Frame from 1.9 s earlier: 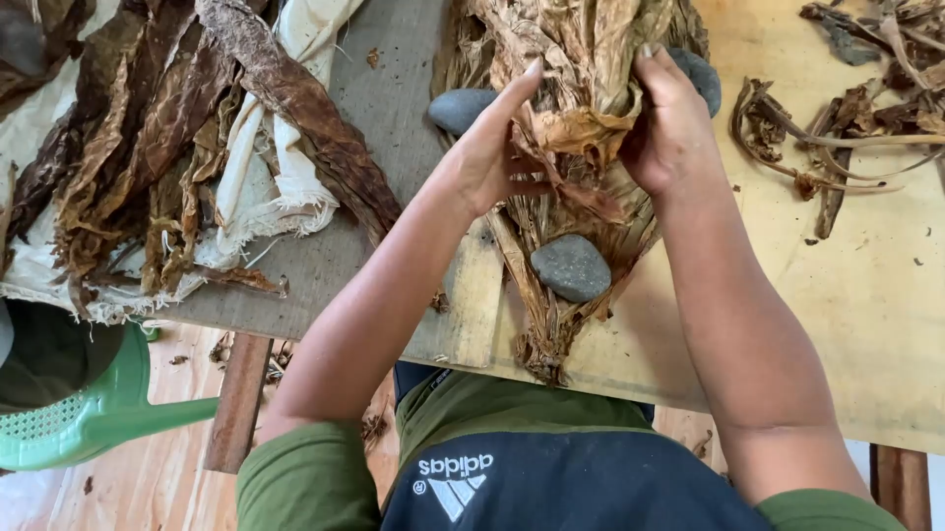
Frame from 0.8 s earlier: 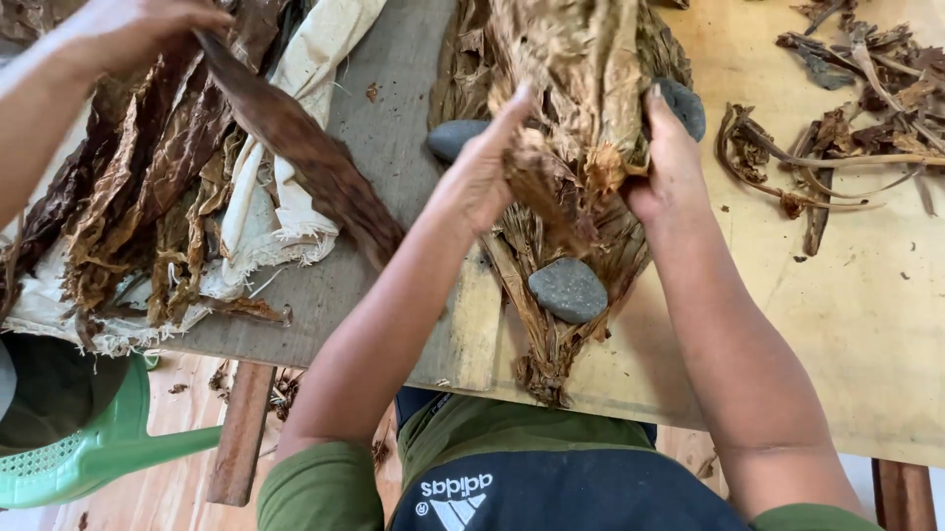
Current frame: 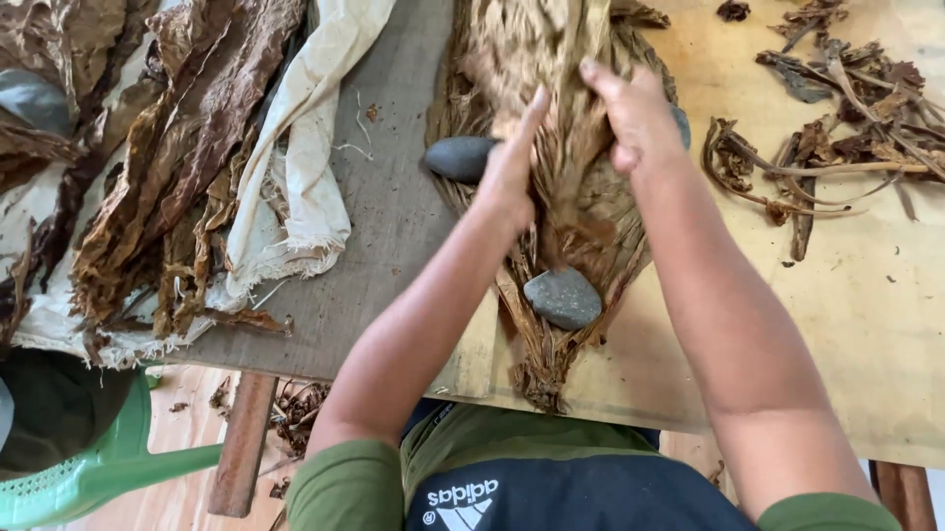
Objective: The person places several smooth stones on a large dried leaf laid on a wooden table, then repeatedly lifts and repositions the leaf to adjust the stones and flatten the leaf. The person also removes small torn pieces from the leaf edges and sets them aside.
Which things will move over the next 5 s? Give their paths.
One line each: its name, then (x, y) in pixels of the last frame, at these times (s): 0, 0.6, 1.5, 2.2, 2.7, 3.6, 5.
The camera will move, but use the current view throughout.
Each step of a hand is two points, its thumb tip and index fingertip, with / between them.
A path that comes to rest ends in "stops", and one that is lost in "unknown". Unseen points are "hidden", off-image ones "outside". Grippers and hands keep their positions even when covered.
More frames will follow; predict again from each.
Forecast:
large dried tobacco leaf: (558, 89) (586, 81) (556, 127) (556, 115) (566, 124) (541, 151) (544, 139)
rounded speckled gray stone: (563, 298) (563, 298) (563, 298) (563, 298) (563, 298) (563, 298) (758, 263)
left hand: (551, 95)/(555, 138) (528, 73)/(490, 66) (511, 84)/(468, 97) (506, 99)/(467, 90) (492, 46)/(496, 63) (471, 94)/(450, 63) (567, 264)/(584, 217)
right hand: (583, 51)/(590, 71) (711, 69)/(700, 65) (614, 70)/(630, 95) (612, 71)/(610, 74) (635, 60)/(664, 81) (601, 200)/(606, 188) (779, 277)/(800, 252)

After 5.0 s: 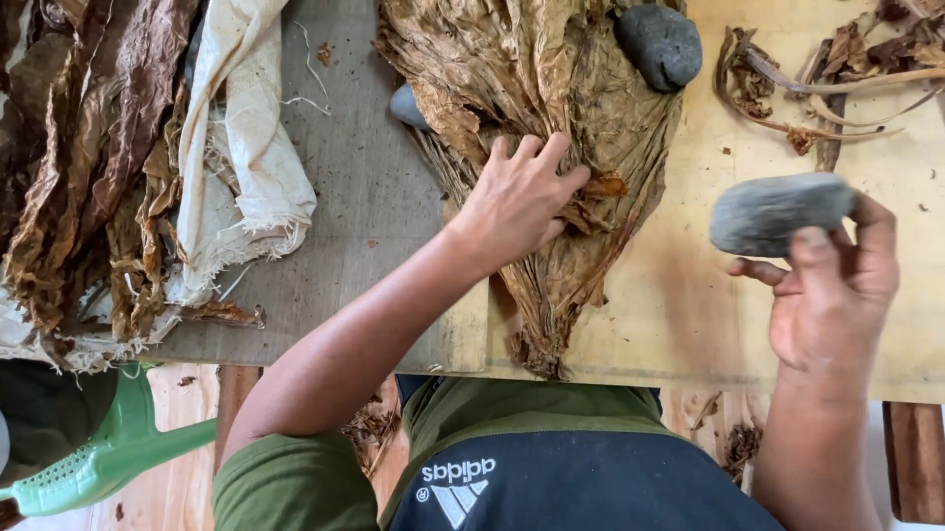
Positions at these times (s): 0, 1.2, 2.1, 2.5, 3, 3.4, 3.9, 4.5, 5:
large dried tobacco leaf: (524, 81) (504, 104) (524, 43) (524, 43) (513, 76) (516, 71) (536, 56) (542, 62) (548, 33)
rounded speckled gray stone: (780, 214) (647, 192) (568, 251) stops
dark cracked stone: (659, 46) (659, 46) (659, 46) (654, 33) (752, 156) (778, 162) stops
left hand: (560, 225)/(577, 170) (545, 268)/(553, 253) (502, 289)/(509, 266) (563, 142)/(566, 115) (413, 58)/(400, 69) (441, 26)/(418, 16) (470, 26)/(466, 46) (432, 62)/outside (643, 154)/(676, 102)
right hand: (805, 231)/(830, 199) (629, 205)/(655, 172) (585, 218)/(584, 190) (643, 65)/(682, 2) (745, 189)/(791, 126) (594, 46)/(602, 53) (629, 20)/(617, 30) (671, 65)/(680, 63) (695, 73)/(699, 68)

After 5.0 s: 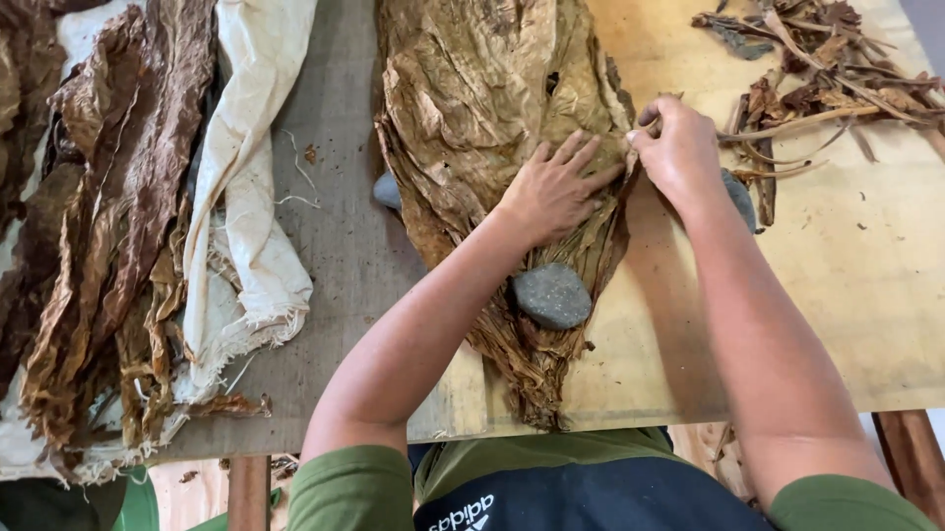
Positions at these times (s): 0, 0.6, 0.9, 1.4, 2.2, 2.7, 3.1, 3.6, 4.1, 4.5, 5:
large dried tobacco leaf: (502, 118) (497, 110) (481, 117) (482, 134) (468, 173) (482, 172) (471, 176) (463, 180) (475, 212) (487, 199) (478, 179)
dark cracked stone: (740, 201) (646, 135) (587, 119) (613, 130) stops
smooth oblong gray stone: (387, 190) (387, 190) (387, 190) (398, 156) (425, 69) (521, 86) (515, 108) (518, 109) (489, 112) (459, 115) (445, 94)
left hand: (603, 208)/(623, 160) (603, 215)/(624, 170) (594, 209)/(604, 177) (268, 173)/(273, 146) (379, 147)/(370, 188) (390, 146)/(385, 152) (337, 195)/(336, 200) (388, 263)/(371, 261) (434, 372)/(501, 327) (470, 366)/(483, 342) (404, 206)/(399, 220)
right hand: (634, 136)/(636, 131) (629, 163)/(653, 98) (588, 128)/(591, 86) (380, 243)/(353, 197) (450, 34)/(413, 14) (528, 59)/(503, 62) (522, 78)/(501, 86) (524, 83)/(503, 86) unknown

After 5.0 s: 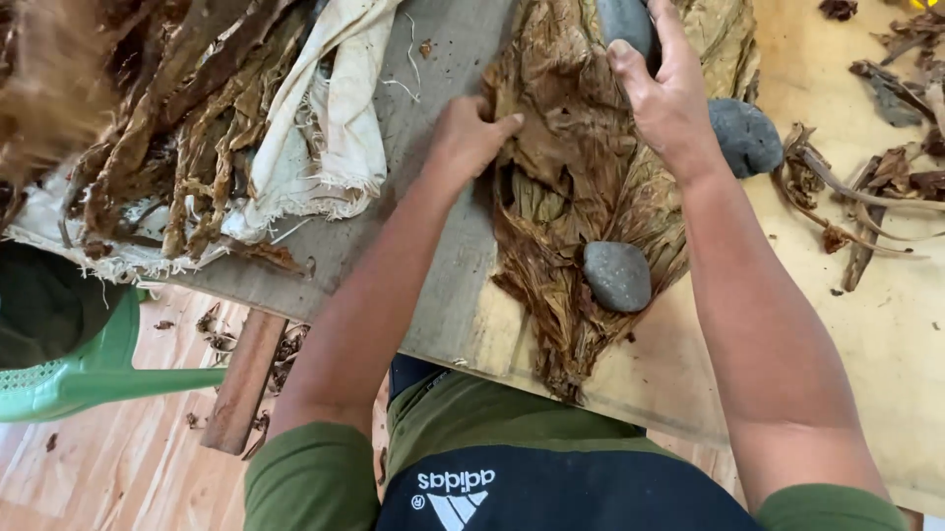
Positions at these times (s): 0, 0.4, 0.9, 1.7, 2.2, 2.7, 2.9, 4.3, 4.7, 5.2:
large dried tobacco leaf: (598, 133) (612, 163) (606, 183) (626, 114) (619, 123) (638, 104) (641, 103) (611, 79) (628, 76) (598, 107)
smooth oblong gray stone: (625, 25) (533, 91) (539, 127) (553, 125) (553, 125) (553, 125) (553, 125) (553, 125) (520, 124) (659, 28)
light blue-gray tapered stone: hidden hidden hidden outside outside outside (833, 12) (829, 38) stops
left hand: (521, 128)/(510, 141) (482, 141)/(455, 128) (491, 133)/(474, 119) outside (610, 35)/outside outside outside outside (562, 32)/(518, 17) (495, 57)/(470, 46)
right hand: (605, 43)/outside (526, 125)/(527, 54) (573, 128)/(567, 84) (719, 52)/(729, 23) unknown

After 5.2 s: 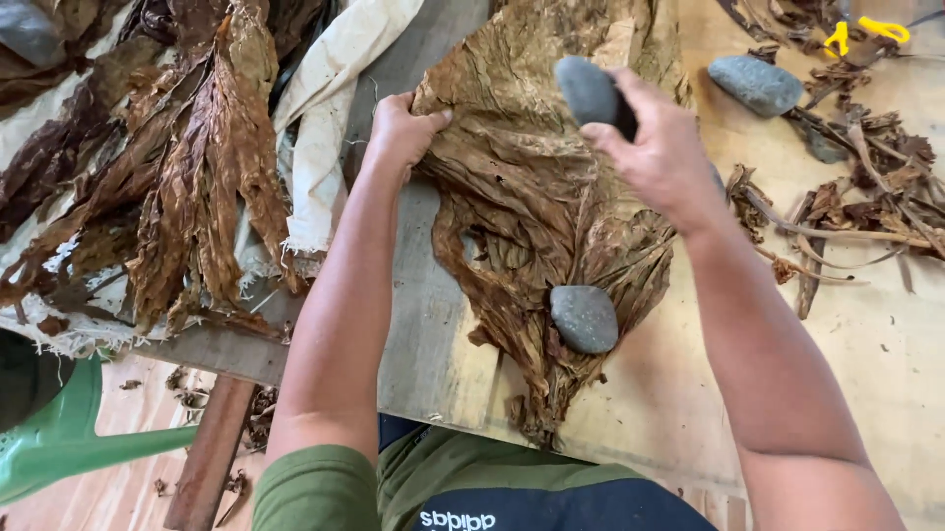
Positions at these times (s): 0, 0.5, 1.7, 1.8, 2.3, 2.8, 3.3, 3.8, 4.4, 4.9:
large dried tobacco leaf: (554, 155) (539, 188) (562, 196) (580, 221) (580, 221) (591, 239) (594, 232) (581, 166) (584, 158) (585, 136)
rounded speckled gray stone: (585, 317) (585, 317) (585, 317) (585, 317) (605, 324) (511, 228) (527, 237) (589, 319) (575, 318) (575, 318)
smooth oblong gray stone: (594, 97) (525, 120) (515, 213) stops
left hand: (451, 116)/(428, 106) (458, 165)/(441, 173) (428, 268)/(397, 254) (479, 291)/(460, 258) (588, 352)/(601, 294) (513, 255)/(525, 195) (533, 271)/(534, 208) (581, 363)/(604, 295) (574, 7)/(542, 2) outside
right hand: (576, 134)/(589, 77) (521, 143)/(536, 97) (577, 236)/(575, 207) (618, 273)/(614, 250) (648, 334)/(652, 320) (575, 343)/(563, 315) (602, 360)/(593, 342) (629, 382)/(609, 364) (684, 9)/(691, 1) unknown

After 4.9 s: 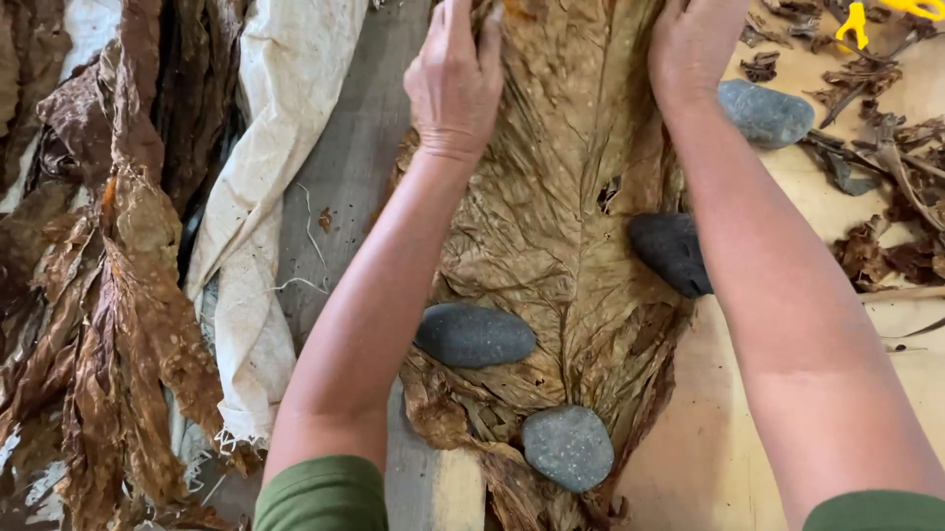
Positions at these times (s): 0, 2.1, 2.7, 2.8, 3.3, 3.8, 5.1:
large dried tobacco leaf: (561, 207) (567, 181) (568, 182) (570, 201) (570, 220) (558, 216) (535, 237)
light blue-gray tapered stone: (765, 114) (765, 114) (765, 114) (765, 114) (753, 101) (540, 14) (553, 110)
left hand: (491, 14)/outside (434, 55)/(431, 54) (434, 67)/(428, 68) (436, 71)/(431, 71) (429, 65)/(423, 63) (428, 70)/(423, 71) (395, 242)/(374, 246)

